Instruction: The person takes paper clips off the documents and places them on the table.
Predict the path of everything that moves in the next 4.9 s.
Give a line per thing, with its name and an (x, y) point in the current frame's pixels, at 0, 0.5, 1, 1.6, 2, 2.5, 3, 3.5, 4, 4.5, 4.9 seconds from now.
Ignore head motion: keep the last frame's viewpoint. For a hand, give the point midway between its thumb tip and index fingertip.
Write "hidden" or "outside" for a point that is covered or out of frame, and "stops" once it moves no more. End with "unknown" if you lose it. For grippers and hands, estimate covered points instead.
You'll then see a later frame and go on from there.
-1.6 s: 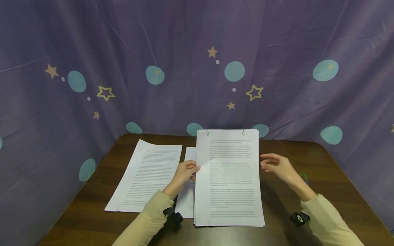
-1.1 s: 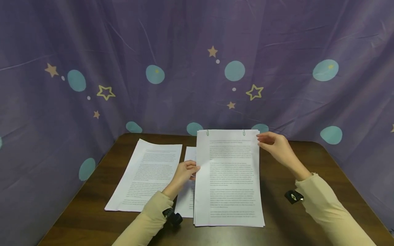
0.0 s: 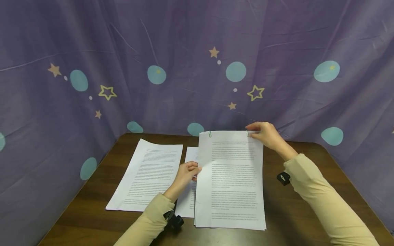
green paper clip: (247, 134) (248, 136) (247, 134) (247, 130) (248, 128) (259, 128) (274, 139) (289, 156) (297, 174) (304, 188) (305, 194)
right hand: (244, 131) (242, 136) (241, 134) (241, 129) (243, 128) (255, 126) (271, 137) (287, 154) (296, 171) (302, 186) (302, 192)

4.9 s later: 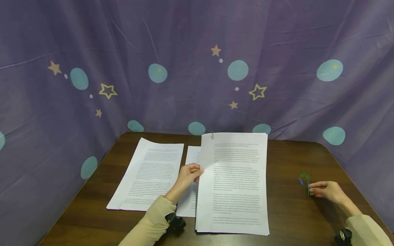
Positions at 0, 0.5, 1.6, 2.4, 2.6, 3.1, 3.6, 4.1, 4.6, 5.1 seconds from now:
right hand: (306, 190) (304, 190) (281, 166) (247, 148) (237, 144) (217, 135) (213, 136) (212, 137) (213, 137) (213, 134)

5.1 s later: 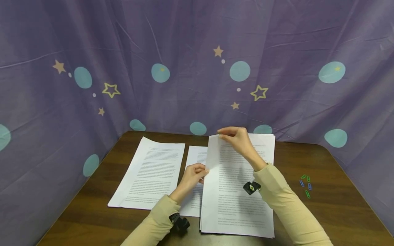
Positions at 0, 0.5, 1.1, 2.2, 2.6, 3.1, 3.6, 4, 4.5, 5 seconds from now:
green paper clip: (219, 135) (223, 132) (235, 136) (263, 151) (275, 158) (295, 170) (305, 180) (308, 186) (312, 191) (312, 193)
right hand: (214, 133) (219, 130) (232, 133) (260, 148) (272, 156) (292, 167) (302, 177) (305, 183) (308, 189) (309, 191)

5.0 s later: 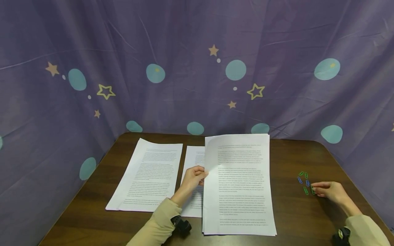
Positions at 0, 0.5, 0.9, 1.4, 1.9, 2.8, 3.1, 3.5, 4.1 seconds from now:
stack of printed documents: (238, 184) (238, 184) (241, 182) (244, 181) (252, 180) (270, 179) (272, 181) stops
left hand: (203, 172) (204, 172) (205, 171) (209, 170) (217, 169) (233, 167) (236, 168) (236, 170) (235, 171)
right hand: (309, 189) (306, 186) (295, 180) (281, 179) (279, 183) (295, 183) (297, 184) (296, 185) (294, 186)

